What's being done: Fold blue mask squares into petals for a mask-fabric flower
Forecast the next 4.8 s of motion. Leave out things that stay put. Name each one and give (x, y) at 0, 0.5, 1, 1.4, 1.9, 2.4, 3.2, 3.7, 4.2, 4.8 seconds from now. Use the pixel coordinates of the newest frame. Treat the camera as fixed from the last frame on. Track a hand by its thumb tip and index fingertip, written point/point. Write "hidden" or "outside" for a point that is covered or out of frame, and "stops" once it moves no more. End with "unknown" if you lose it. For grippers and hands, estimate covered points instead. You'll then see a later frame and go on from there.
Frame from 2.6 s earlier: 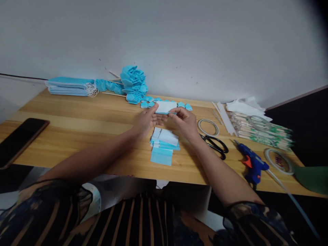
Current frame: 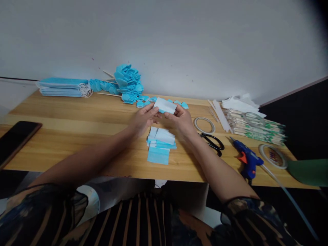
left hand: (161, 108)/(161, 107) (161, 112)/(157, 119) (159, 109)/(157, 117) (160, 109)/(158, 117) (157, 108)/(158, 112) (161, 110)/(160, 116) (162, 113)/(161, 118) (162, 113)/(161, 120) (160, 112)/(157, 118) (162, 114)/(157, 120)
right hand: (164, 113)/(165, 106) (166, 108)/(166, 112) (165, 110)/(163, 104) (164, 115)/(162, 104) (170, 109)/(170, 95) (165, 117)/(160, 116) (163, 112)/(166, 114) (165, 111)/(168, 112) (161, 119)/(160, 112) (161, 116)/(162, 113)

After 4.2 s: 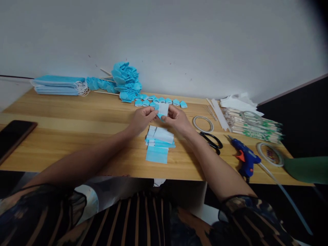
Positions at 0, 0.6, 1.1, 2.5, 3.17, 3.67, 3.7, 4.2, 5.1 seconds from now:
blue and white mask fabric piece: (162, 110) (163, 110) (162, 116) (162, 117) (160, 118) (160, 118) (160, 118) (157, 116) (162, 111)
right hand: (160, 118)/(159, 111) (159, 115)/(161, 111) (165, 109)/(165, 109) (161, 113)/(161, 106) (167, 115)/(162, 115) (166, 116)/(161, 116) (166, 116)/(161, 116) (161, 111)/(162, 117) (166, 105)/(166, 112)

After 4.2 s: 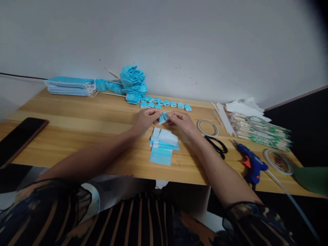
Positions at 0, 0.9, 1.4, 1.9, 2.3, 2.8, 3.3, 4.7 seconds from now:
blue and white mask fabric piece: (163, 118) (168, 113) (166, 110) (167, 111) (171, 112) (170, 113) (165, 109) (165, 113)
left hand: (164, 112)/(163, 116) (165, 118)/(162, 120) (164, 116)/(161, 119) (163, 117)/(161, 121) (163, 119)/(163, 118) (166, 115)/(164, 118) (165, 113)/(160, 119) (167, 118)/(162, 121)
right hand: (167, 113)/(168, 120) (173, 108)/(172, 114) (169, 114)/(170, 114) (170, 111)/(169, 112) (169, 112)/(171, 115) (168, 113)/(170, 116) (170, 111)/(170, 110) (170, 116)/(171, 118)

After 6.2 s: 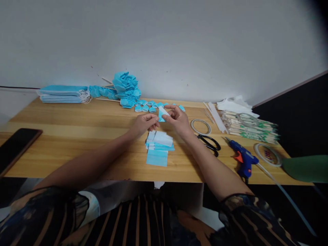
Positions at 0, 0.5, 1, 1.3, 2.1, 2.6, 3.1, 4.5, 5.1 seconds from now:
right hand: (162, 116)/(163, 109) (161, 117)/(162, 113) (163, 115)/(164, 116) (162, 116)/(163, 117) (162, 116)/(163, 118) (163, 116)/(163, 118) (162, 117)/(162, 119) (161, 118)/(160, 118) (162, 119)/(163, 121)

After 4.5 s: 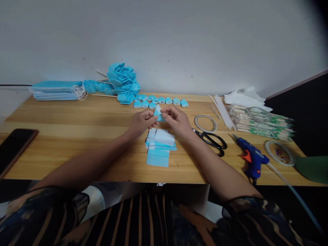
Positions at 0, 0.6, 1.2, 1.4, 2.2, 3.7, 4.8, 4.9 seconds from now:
blue and white mask fabric piece: (158, 113) (160, 115) (160, 116) (162, 113) (161, 114) (170, 103) (172, 104) (173, 105)
left hand: (160, 117)/(155, 121) (160, 118)/(157, 121) (160, 118)/(157, 120) (156, 113)/(154, 117) (159, 115)/(155, 118) (159, 103)/(159, 105) (176, 104)/(167, 110) (175, 106)/(167, 111)
right hand: (162, 115)/(161, 115) (163, 116)/(164, 118) (160, 116)/(164, 119) (163, 113)/(167, 117) (162, 113)/(166, 118) (172, 104)/(173, 109) (180, 98)/(176, 109) (184, 95)/(177, 108)

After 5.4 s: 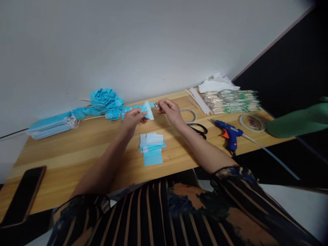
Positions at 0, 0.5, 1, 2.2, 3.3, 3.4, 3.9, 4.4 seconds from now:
blue and white mask fabric piece: (147, 111) (140, 106) (147, 111) (148, 110) (151, 111) (151, 111) (150, 112) (148, 111)
left hand: (148, 112)/(144, 116) (141, 106)/(136, 111) (149, 112)/(146, 117) (150, 113)/(148, 118) (149, 114)/(147, 115) (149, 114)/(146, 117) (151, 111)/(148, 119) (149, 111)/(146, 117)
right hand: (158, 101)/(156, 107) (149, 113)/(152, 121) (151, 110)/(152, 108) (152, 111)/(152, 108) (152, 110)/(156, 114) (152, 110)/(156, 115) (150, 113)/(155, 116) (152, 110)/(150, 108)

